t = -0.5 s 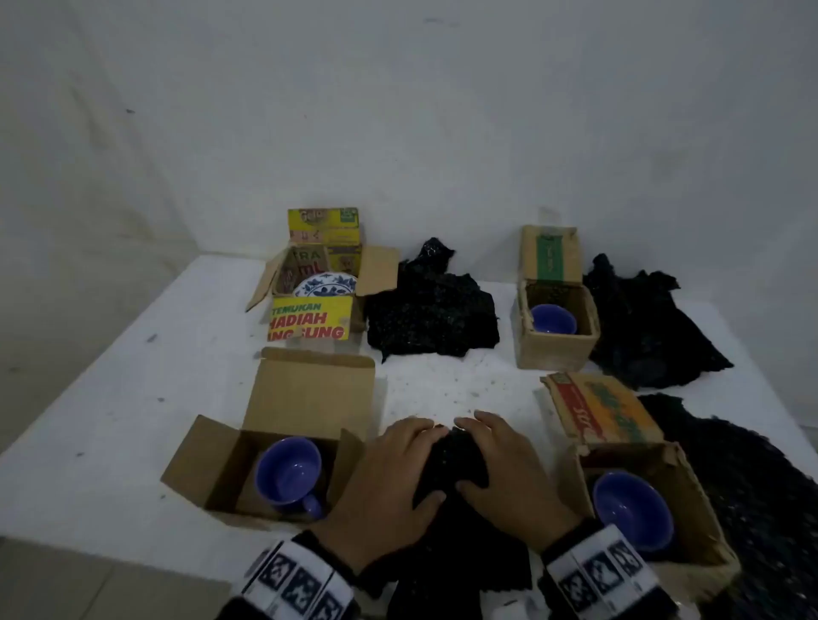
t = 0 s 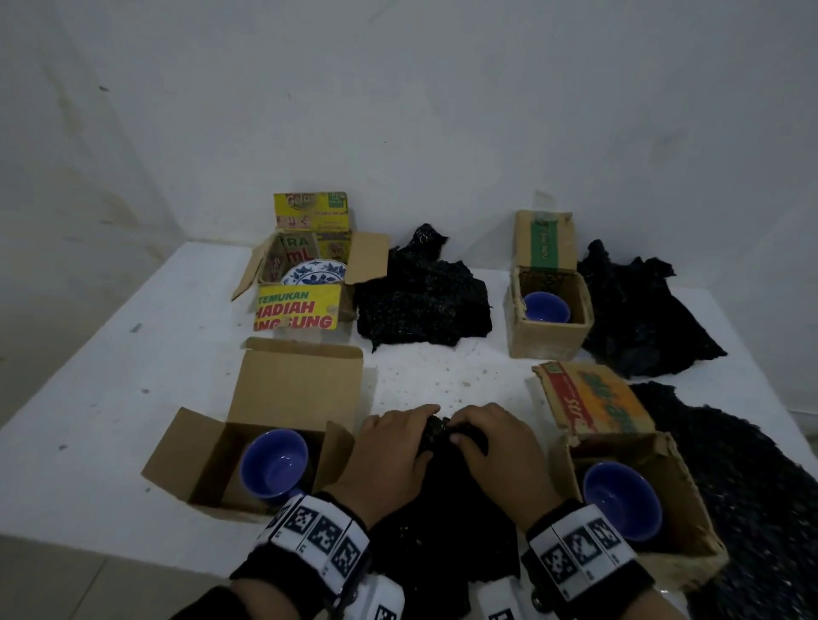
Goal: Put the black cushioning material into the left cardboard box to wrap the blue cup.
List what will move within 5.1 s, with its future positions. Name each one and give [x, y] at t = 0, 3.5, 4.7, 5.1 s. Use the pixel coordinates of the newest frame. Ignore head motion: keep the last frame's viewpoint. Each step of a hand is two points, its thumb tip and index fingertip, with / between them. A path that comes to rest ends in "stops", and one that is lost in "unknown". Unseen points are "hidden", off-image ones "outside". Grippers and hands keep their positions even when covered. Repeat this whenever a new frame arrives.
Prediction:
black bubble wrap piece: [445, 467] [204, 460] hidden hidden
black bubble wrap piece: hidden hidden [432, 456] [420, 362]
left hand: [431, 443]/[440, 397] [179, 428]/[208, 410] [414, 463]/[413, 401] [394, 395]/[389, 373]
right hand: [451, 435]/[445, 427] [197, 476]/[225, 470] [445, 438]/[437, 440] [455, 356]/[456, 355]

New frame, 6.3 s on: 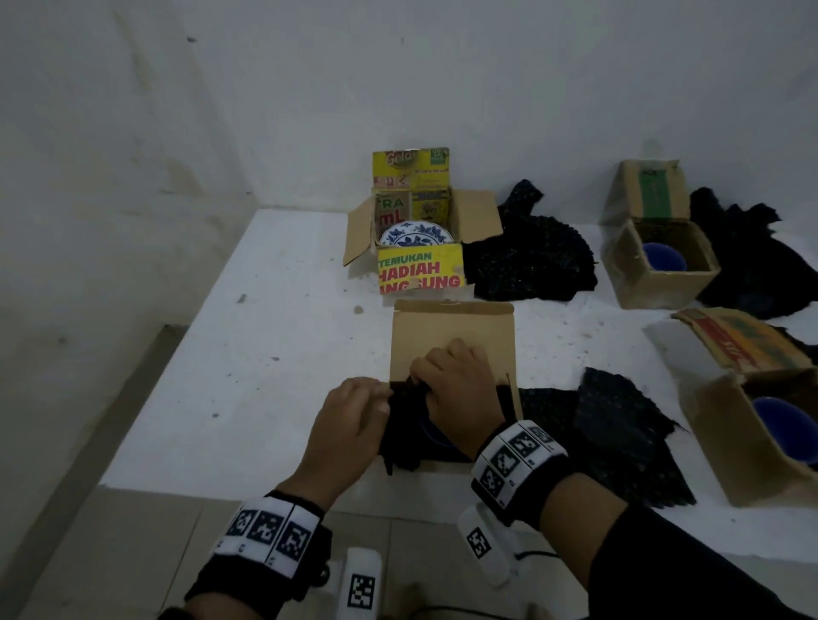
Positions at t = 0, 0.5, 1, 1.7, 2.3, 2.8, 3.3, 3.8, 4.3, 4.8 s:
black bubble wrap piece: hidden hidden hidden hidden hidden hidden [619, 493] [611, 445] [637, 410] [663, 350]
left hand: [386, 401]/[395, 392] [364, 393]/[386, 378] [372, 399]/[391, 380] [375, 409]/[388, 386] [378, 409]/[390, 385] [387, 393]/[389, 378] [579, 388]/[584, 343] [617, 457]/[617, 415] [626, 415]/[629, 374] [674, 357]/[664, 349]
right hand: [437, 394]/[424, 387] [394, 436]/[423, 433] [425, 436]/[418, 420] [397, 444]/[405, 426] [402, 455]/[406, 451] [404, 442]/[410, 444] [572, 409]/[556, 397] [629, 450]/[615, 411] [662, 405]/[643, 398] [693, 354]/[683, 352]

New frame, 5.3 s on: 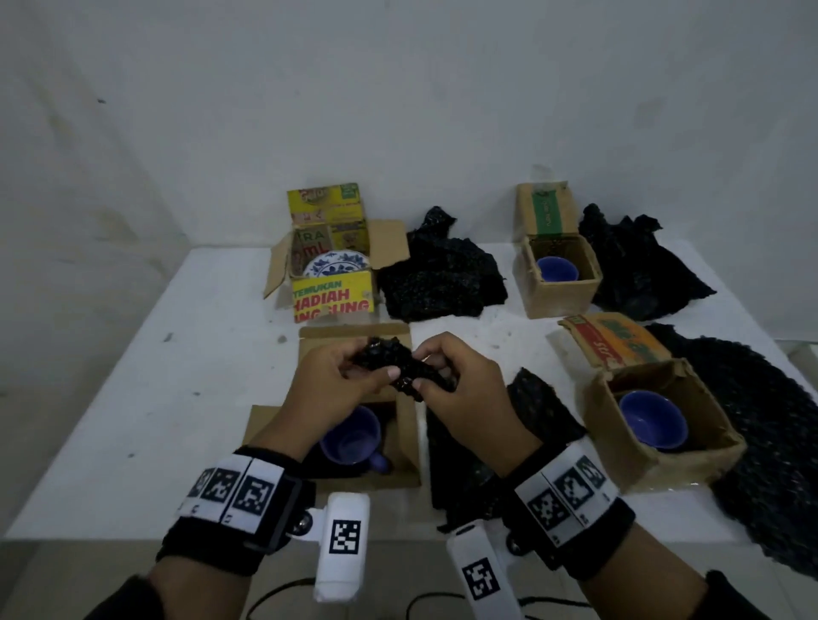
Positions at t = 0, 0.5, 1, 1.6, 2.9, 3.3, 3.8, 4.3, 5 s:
black bubble wrap piece: [401, 364] [343, 412] [377, 412] [374, 415] hidden [417, 422] [417, 422] [417, 422] hidden
black bubble wrap piece: [537, 409] [537, 409] [537, 409] [537, 409] [499, 458] [509, 435] [496, 421] [497, 361] [371, 391]
left hand: [396, 370]/[395, 348] [305, 422]/[308, 392] [288, 438]/[294, 410] [288, 435]/[297, 408] [454, 394]/[447, 350] [522, 452]/[487, 389] [498, 430]/[484, 386] [515, 357]/[518, 353] [331, 395]/[340, 385]
right hand: [416, 380]/[416, 365] [356, 460]/[349, 451] [385, 488]/[387, 470] [346, 450]/[360, 406] [497, 400]/[483, 393] [505, 444]/[487, 400] [526, 403]/[519, 392] [538, 331]/[528, 334] [398, 377]/[379, 377]

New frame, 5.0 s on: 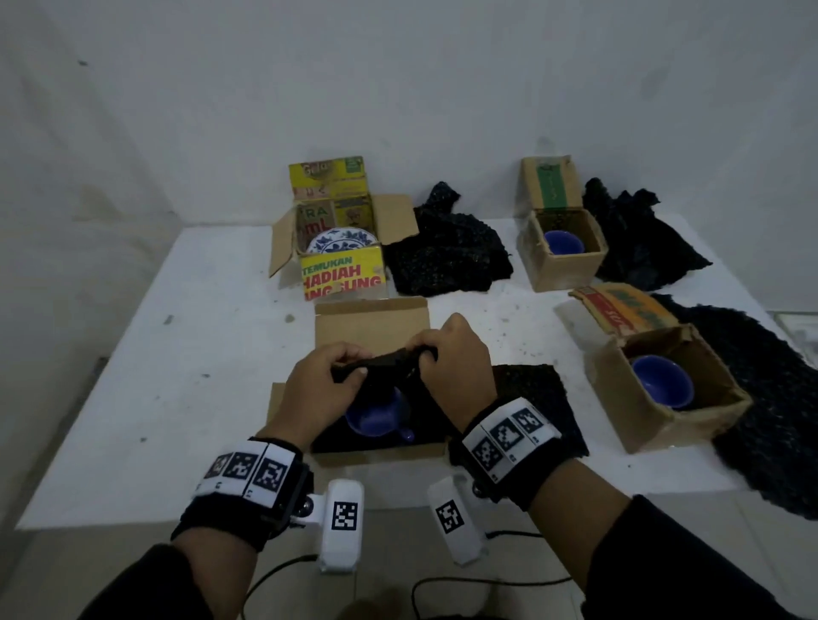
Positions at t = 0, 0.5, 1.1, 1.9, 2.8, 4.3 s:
left hand: [360, 368]/[370, 357] [322, 404]/[322, 371] [325, 417]/[311, 381] stops
right hand: [429, 347]/[409, 348] [424, 443]/[423, 434] [407, 422]/[395, 413] [375, 430]/[390, 437] [391, 429]/[397, 383] [374, 412]/[398, 389]

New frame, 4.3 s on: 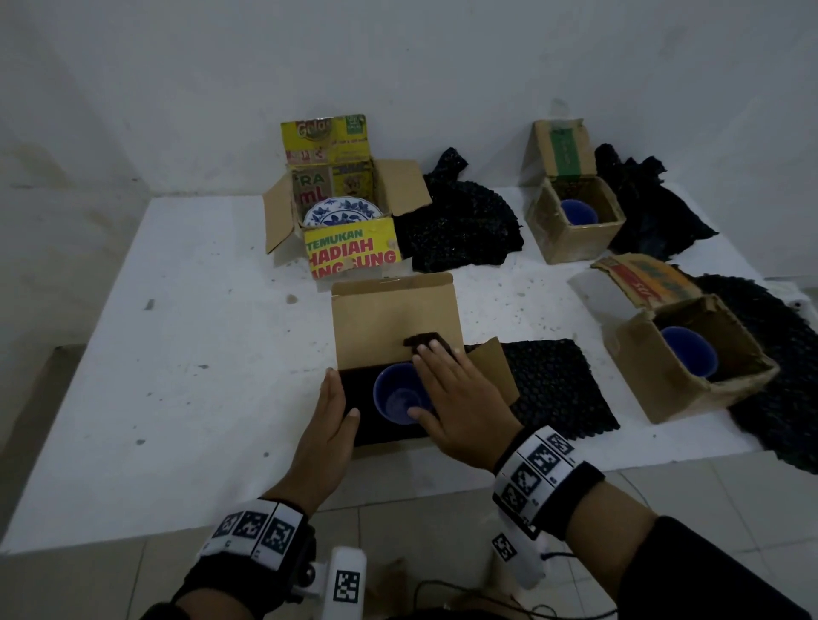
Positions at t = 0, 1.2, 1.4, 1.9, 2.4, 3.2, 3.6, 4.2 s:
black bubble wrap piece: [429, 348] [452, 377] [449, 382] stops
rectangular black bubble wrap sheet: [555, 386] [555, 386] [555, 386] [555, 386] [555, 386] [543, 386] [539, 392] [619, 320]
left hand: [355, 408]/[336, 368] [355, 410]/[334, 371] [354, 409]/[333, 370] [355, 410]/[334, 370] [346, 389]/[326, 357] [573, 390]/[557, 363] [538, 397]/[509, 371] [583, 297]/[585, 272]
right hand: [410, 400]/[426, 372] [420, 411]/[432, 359] [422, 411]/[428, 374] [423, 417]/[428, 380] [443, 400]/[441, 368] [588, 399]/[598, 372] [579, 388]/[587, 379] [651, 304]/[644, 288]

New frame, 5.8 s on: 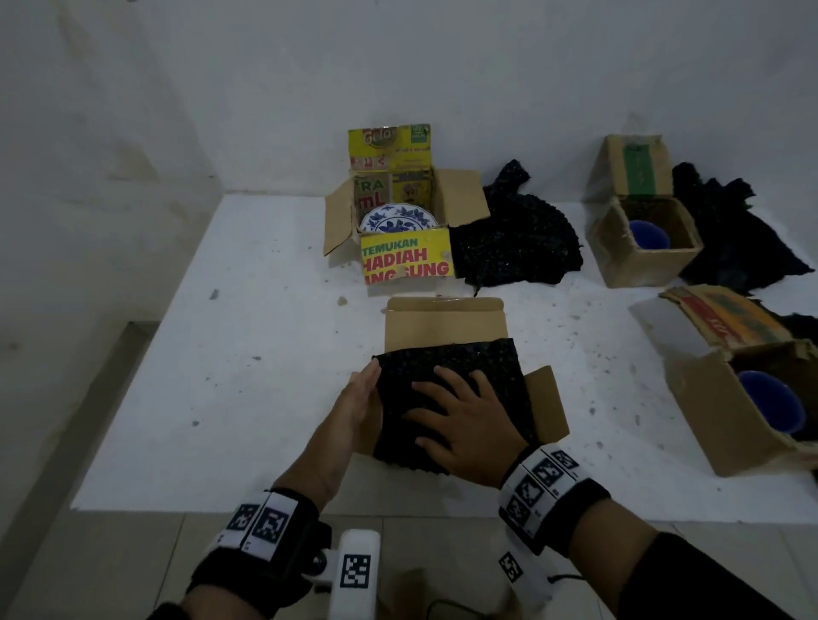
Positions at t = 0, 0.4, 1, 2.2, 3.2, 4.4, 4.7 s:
rectangular black bubble wrap sheet: [447, 399] [453, 396] [445, 414] stops
right hand: [419, 444]/[413, 424] [404, 436]/[415, 441] [466, 446]/[452, 389] [442, 442]/[444, 378] [426, 443]/[444, 393] [418, 441]/[437, 383] [414, 438]/[440, 383]

